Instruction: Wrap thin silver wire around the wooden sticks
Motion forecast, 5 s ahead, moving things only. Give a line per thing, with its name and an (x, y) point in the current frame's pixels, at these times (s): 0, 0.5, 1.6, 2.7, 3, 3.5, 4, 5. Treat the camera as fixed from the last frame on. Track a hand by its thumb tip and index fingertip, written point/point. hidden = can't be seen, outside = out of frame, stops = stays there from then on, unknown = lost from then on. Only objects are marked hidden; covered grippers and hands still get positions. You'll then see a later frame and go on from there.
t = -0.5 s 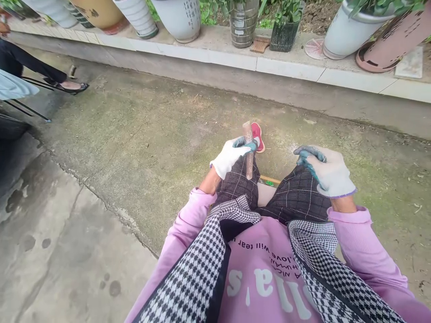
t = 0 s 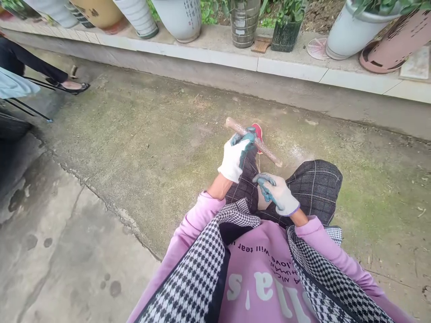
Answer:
wooden stick wrapped with silver wire: (254, 142) (258, 160) (261, 162) (256, 153) (256, 150) (260, 161) (245, 149) (260, 164)
thin silver wire: (259, 162) hidden hidden hidden hidden (272, 159) hidden hidden
left hand: (257, 134)/(254, 132) (265, 150)/(264, 146) (269, 172)/(267, 170) (258, 138)/(252, 137) (264, 142)/(256, 135) (262, 151)/(256, 149) (259, 153)/(250, 148) (258, 154)/(252, 151)
right hand: (257, 179)/(256, 183) (287, 157)/(284, 160) (286, 171)/(280, 173) (256, 183)/(264, 188) (265, 180)/(263, 183) (281, 160)/(284, 164) (265, 178)/(263, 180) (279, 157)/(280, 162)

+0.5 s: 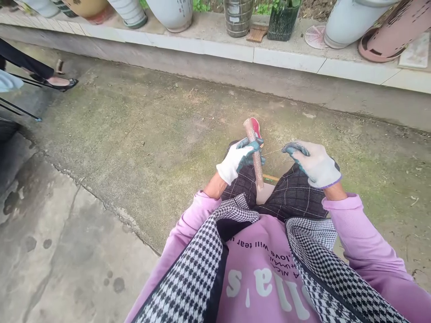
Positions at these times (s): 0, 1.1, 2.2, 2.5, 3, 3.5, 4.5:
wooden stick wrapped with silver wire: (255, 155) (258, 157) (253, 148) (252, 145) (257, 156) (242, 144) (257, 159)
left hand: (262, 145)/(260, 141) (267, 167)/(264, 164) (255, 133)/(249, 132) (261, 137)/(253, 130) (259, 146)/(253, 144) (256, 148)/(246, 143) (255, 149)/(249, 146)
right hand: (284, 151)/(281, 155) (283, 166)/(277, 167) (254, 178)/(261, 183) (262, 176)/(260, 178) (278, 155)/(281, 158) (262, 173)/(261, 175) (276, 152)/(277, 156)

